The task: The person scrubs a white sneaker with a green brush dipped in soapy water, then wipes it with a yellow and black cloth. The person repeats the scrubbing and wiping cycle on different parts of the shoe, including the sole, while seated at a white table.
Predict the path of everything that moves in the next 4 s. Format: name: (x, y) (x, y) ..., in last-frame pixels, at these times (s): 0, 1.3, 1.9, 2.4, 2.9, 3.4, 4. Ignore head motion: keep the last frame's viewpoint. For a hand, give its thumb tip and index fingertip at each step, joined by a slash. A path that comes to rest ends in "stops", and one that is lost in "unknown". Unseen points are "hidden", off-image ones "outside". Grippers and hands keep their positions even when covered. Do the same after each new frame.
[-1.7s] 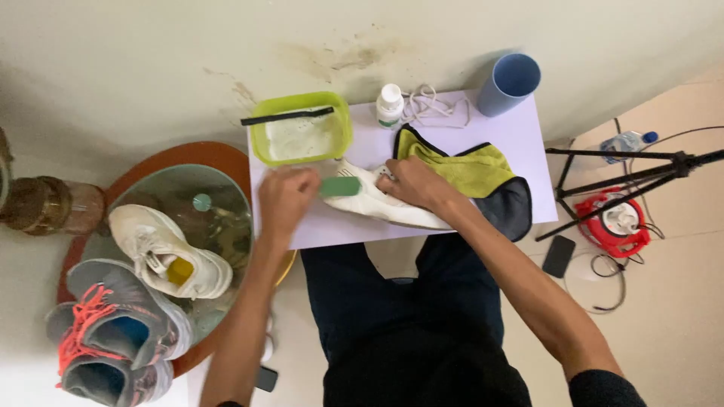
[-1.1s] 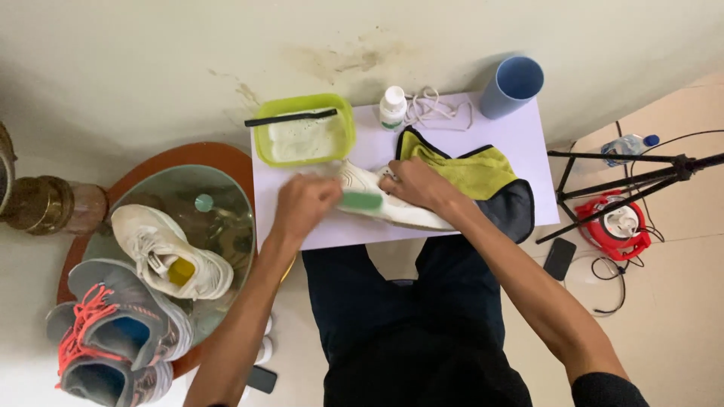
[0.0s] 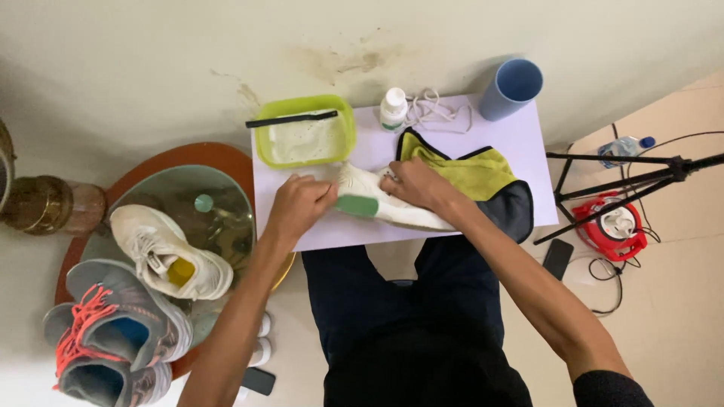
green brush: (348, 203) (330, 210) (363, 217) (382, 225) (382, 225) (351, 201) (339, 207)
left hand: (339, 184)/(322, 207) (316, 199)/(311, 221) (355, 203)/(343, 212) (391, 199)/(373, 209) (390, 196)/(377, 203) (341, 185)/(339, 195) (326, 195)/(324, 213)

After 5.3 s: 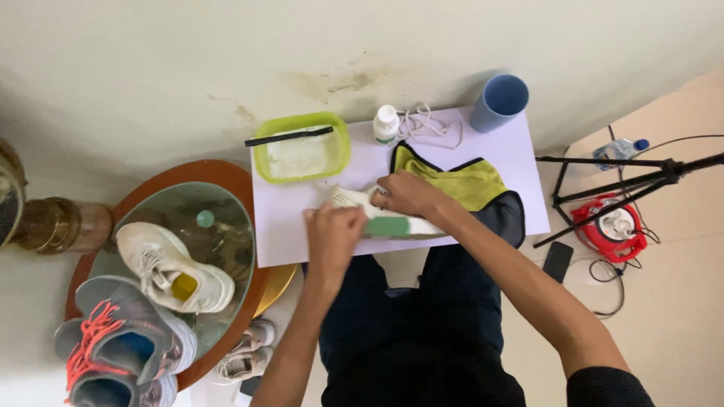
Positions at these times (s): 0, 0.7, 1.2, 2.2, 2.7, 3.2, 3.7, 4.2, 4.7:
green brush: (377, 226) (368, 226) (342, 212) (323, 210) (330, 215) (337, 219) (342, 218) (327, 209) (349, 229)
left hand: (366, 212)/(364, 227) (355, 211)/(355, 226) (327, 196)/(321, 223) (316, 195)/(302, 215) (332, 207)/(304, 216) (343, 214)/(320, 218) (341, 206)/(326, 223) (328, 196)/(308, 212) (349, 215)/(337, 232)

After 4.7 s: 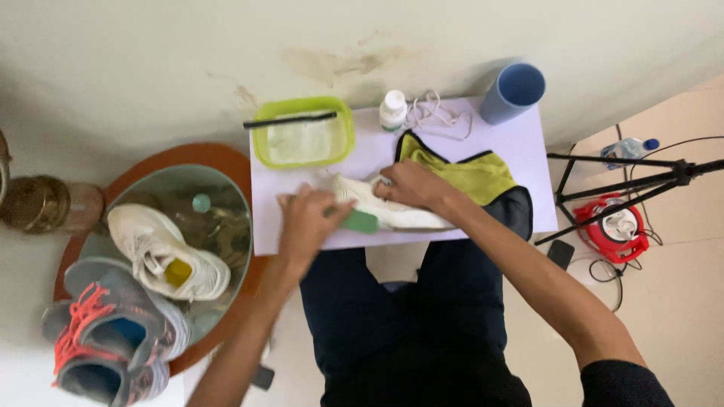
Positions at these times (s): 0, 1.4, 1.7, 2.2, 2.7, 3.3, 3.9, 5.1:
green brush: (351, 218) (320, 197) (318, 202) (335, 205) (319, 197) (328, 201) (400, 214) (300, 154)
yellow and black cloth: (474, 183) (474, 183) (474, 183) (474, 183) (474, 183) (474, 183) (474, 183) (468, 168)
left hand: (351, 204)/(339, 221) (321, 184)/(301, 203) (317, 186)/(300, 206) (332, 190)/(318, 213) (315, 179)/(302, 203) (326, 186)/(316, 199) (400, 195)/(384, 204) (292, 175)/(291, 163)
right hand: (374, 186)/(388, 190) (376, 185)/(389, 190) (374, 183)/(389, 188) (374, 184)/(390, 191) (376, 181)/(390, 189) (375, 183)/(389, 189) (378, 188)/(391, 189) (467, 168)/(468, 151)

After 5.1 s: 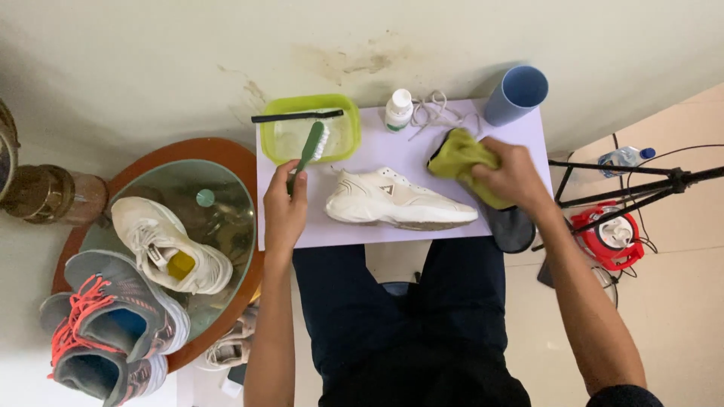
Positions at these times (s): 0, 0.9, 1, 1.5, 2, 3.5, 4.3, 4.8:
white sneaker without laces: (394, 201) (396, 230) (433, 204) (430, 203) (382, 223) (368, 206) (398, 205) (397, 205)
green brush: (309, 153) (284, 171) (287, 168) (323, 156) (309, 142) (351, 144) (320, 149) (297, 147)
yellow and black cloth: (473, 172) (377, 177) (375, 175) (379, 175) (354, 201) (406, 184) (483, 176) (485, 171)
left hand: (300, 172)/(299, 161) (287, 196)/(286, 184) (290, 192)/(289, 180) (312, 178)/(328, 171) (300, 168)/(318, 162) (342, 166)/(356, 170) (306, 170)/(316, 166) (280, 161)/(285, 151)
right hand: (472, 171)/(473, 156) (340, 211)/(328, 224) (338, 207)/(329, 224) (341, 207)/(339, 226) (362, 192)/(336, 210) (399, 218)/(404, 224) (498, 168)/(480, 154) (448, 242)/(439, 191)

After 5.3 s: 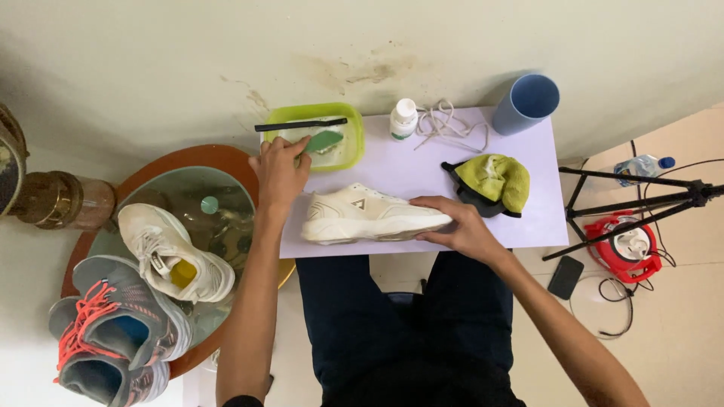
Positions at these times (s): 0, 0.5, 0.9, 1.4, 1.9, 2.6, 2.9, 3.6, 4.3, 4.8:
white sneaker without laces: (371, 217) (356, 213) (356, 213) (357, 203) (356, 209) (360, 212) (356, 206) (329, 207) (379, 205) (326, 203)
green brush: (316, 145) (291, 143) (290, 154) (345, 220) (368, 231) (331, 223) (368, 227) (412, 223) (383, 221) (412, 221)
left hand: (304, 156)/(310, 142) (279, 157)/(270, 142) (279, 169)/(277, 163) (337, 215)/(333, 215) (358, 222)/(353, 235) (308, 221)/(310, 249) (356, 224)/(350, 233) (404, 203)/(388, 220) (380, 203)/(368, 212) (403, 207)/(395, 210)
right hand: (416, 238)/(412, 202) (397, 235)/(398, 201) (395, 234)/(398, 204) (398, 234)/(398, 206) (398, 234)/(398, 208) (398, 232)/(399, 207) (398, 236)/(400, 213) (400, 239)/(400, 217) (412, 243)/(408, 210) (411, 241)/(413, 224)

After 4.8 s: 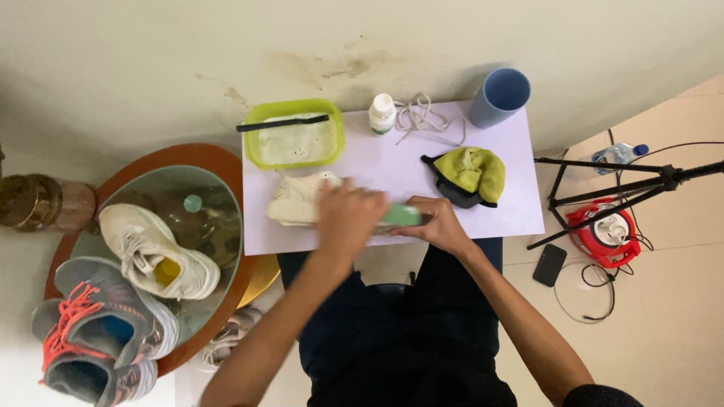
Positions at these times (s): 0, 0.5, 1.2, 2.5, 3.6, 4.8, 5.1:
white sneaker without laces: (308, 199) (337, 196) (338, 199) (337, 191) (342, 199) (343, 204) (342, 196)
green brush: (393, 215) (390, 225) (338, 219) (379, 222) (323, 215) (298, 217) (366, 221)
left hand: (383, 201)/(375, 204) (383, 209)/(368, 222) (322, 225)/(319, 238) (369, 203)/(358, 218) (302, 214)/(306, 219) (279, 205)/(275, 226) (352, 210)/(349, 219)

